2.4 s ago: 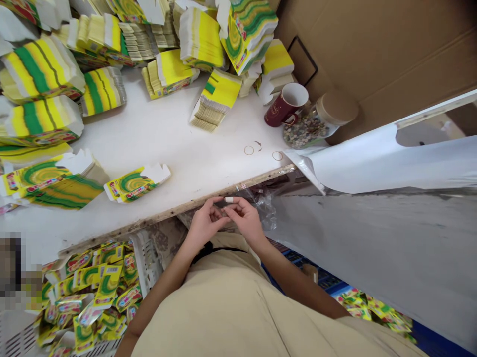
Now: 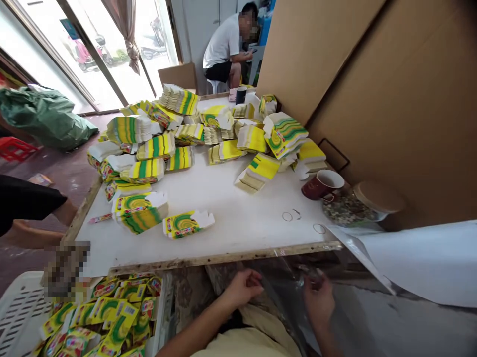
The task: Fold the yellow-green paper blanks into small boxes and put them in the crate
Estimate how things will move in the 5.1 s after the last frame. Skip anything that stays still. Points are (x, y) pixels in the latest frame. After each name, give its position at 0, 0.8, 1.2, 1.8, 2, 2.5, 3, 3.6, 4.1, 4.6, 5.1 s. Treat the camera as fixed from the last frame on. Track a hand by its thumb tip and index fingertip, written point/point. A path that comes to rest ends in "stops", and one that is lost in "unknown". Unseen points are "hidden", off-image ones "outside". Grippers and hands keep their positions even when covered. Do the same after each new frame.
yellow-green paper box blank: (188, 223) (188, 223) (187, 225) (185, 227) (185, 227) (174, 244) (164, 261) (184, 248) (199, 256) (199, 261) (195, 263)
left hand: (269, 291)/(263, 283) (164, 263)/(166, 265) (162, 258)/(161, 256) (168, 260)/(171, 259) (170, 261)/(174, 259) (168, 259)/(170, 252) (151, 251)/(163, 247) (164, 254)/(169, 241) (207, 273)/(193, 241) (209, 280)/(202, 257) (204, 274)/(193, 253)

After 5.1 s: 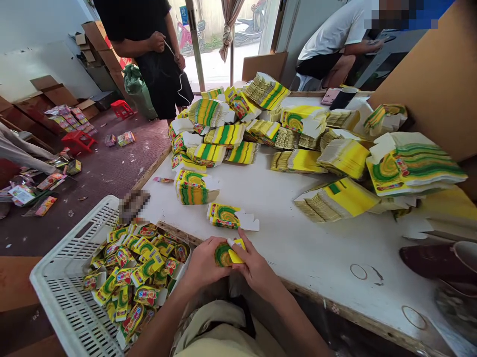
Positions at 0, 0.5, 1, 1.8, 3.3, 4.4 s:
yellow-green paper box blank: (232, 217) (232, 217) (232, 217) (232, 217) (221, 241) (231, 246)
left hand: (235, 267)/(230, 243) (229, 261)/(232, 241) (222, 240)/(218, 235) (135, 248)/(127, 250) (211, 234)/(214, 228) (233, 260)/(232, 236)
right hand: (234, 260)/(228, 246) (236, 261)/(232, 256) (238, 253)/(236, 247) (249, 235)/(247, 235) (222, 254)/(227, 243) (237, 254)/(247, 225)

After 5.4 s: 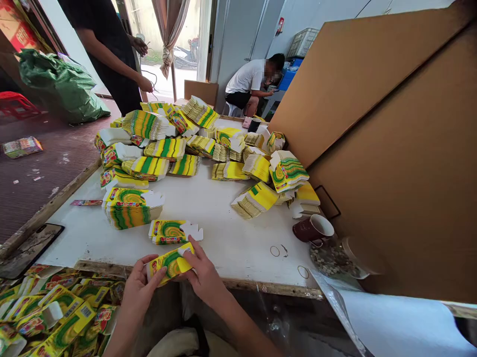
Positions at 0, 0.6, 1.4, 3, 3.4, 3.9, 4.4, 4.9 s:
yellow-green paper box blank: (174, 231) (174, 231) (174, 231) (173, 231) (137, 272) (163, 260) (163, 263) (171, 266)
left hand: (165, 266)/(156, 256) (162, 260)/(155, 251) (164, 261)/(160, 253) (81, 299)/(73, 289) (134, 270)/(147, 255) (156, 262)/(156, 247) (154, 262)/(152, 259) (172, 298)/(165, 249)
right hand: (183, 268)/(178, 253) (179, 282)/(177, 267) (182, 274)/(184, 253) (181, 243)/(180, 229) (148, 303)/(160, 268) (168, 281)/(177, 269) (169, 279)/(182, 274) (183, 273)/(175, 271)

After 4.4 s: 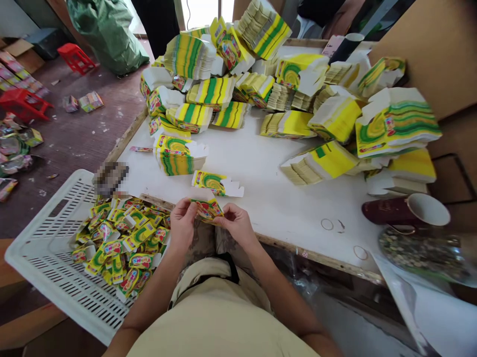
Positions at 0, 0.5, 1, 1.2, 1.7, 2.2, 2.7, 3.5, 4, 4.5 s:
yellow-green paper box blank: (206, 206) (215, 210) (222, 223) (218, 220) (212, 207) (210, 214) (210, 214) hidden hidden hidden
yellow-green paper box blank: (217, 183) (217, 183) (217, 183) (217, 183) (217, 183) (217, 183) (217, 183) (214, 183) (190, 206) (198, 203)
left hand: (198, 204)/(196, 202) (214, 234)/(208, 196) (218, 237)/(222, 212) (215, 236)/(218, 211) (211, 218)/(197, 199) (200, 208)/(194, 200) (203, 208)/(195, 201) (110, 229)/(105, 229) (184, 209)/(196, 194) unknown
right hand: (212, 220)/(222, 219) (225, 218)/(218, 215) (218, 214)/(215, 203) (217, 218)/(214, 201) (222, 213)/(225, 190) (221, 227)/(216, 218) (220, 229)/(216, 221) (222, 191)/(220, 181) (201, 218)/(211, 196) (201, 219)/(206, 209)

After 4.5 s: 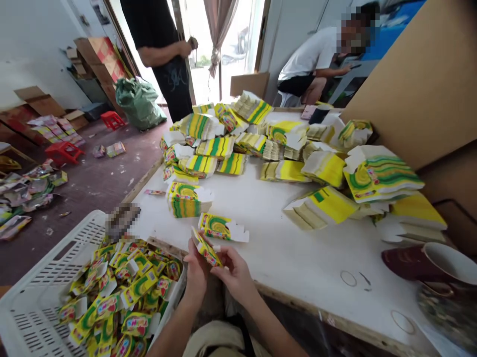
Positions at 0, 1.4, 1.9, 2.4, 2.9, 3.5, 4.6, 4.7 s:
yellow-green paper box blank: (207, 249) (226, 263) (221, 256) (224, 249) hidden hidden hidden hidden
yellow-green paper box blank: (223, 228) (223, 228) (223, 228) (223, 228) (222, 226) (197, 252) (226, 259) (228, 263)
right hand: (210, 267)/(215, 255) (222, 276)/(219, 249) (236, 260)/(230, 246) (233, 260)/(235, 253) (231, 240)/(231, 227) (207, 280)/(214, 255) (234, 260)/(240, 238) (233, 256)/(230, 241)

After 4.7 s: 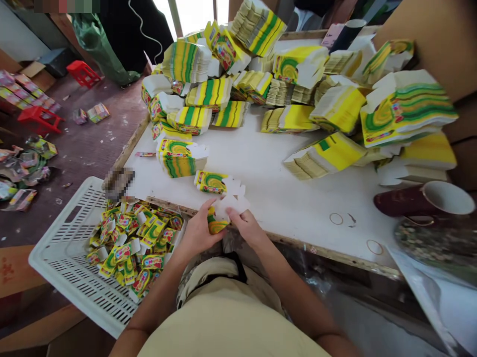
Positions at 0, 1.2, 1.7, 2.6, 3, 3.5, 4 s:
yellow-green paper box blank: (222, 213) (214, 206) (215, 203) (213, 205) (213, 205) (215, 206) hidden
left hand: (226, 230)/(217, 201) (199, 203)/(198, 202) (207, 202)/(208, 202) (206, 203)/(207, 203) (206, 203)/(207, 204) (210, 203)/(212, 204) unknown
right hand: (227, 207)/(225, 195) (227, 214)/(221, 205) (231, 211)/(223, 203) (223, 217)/(219, 199) (226, 213)/(218, 201) (224, 213)/(225, 191) (226, 193)/(224, 179)

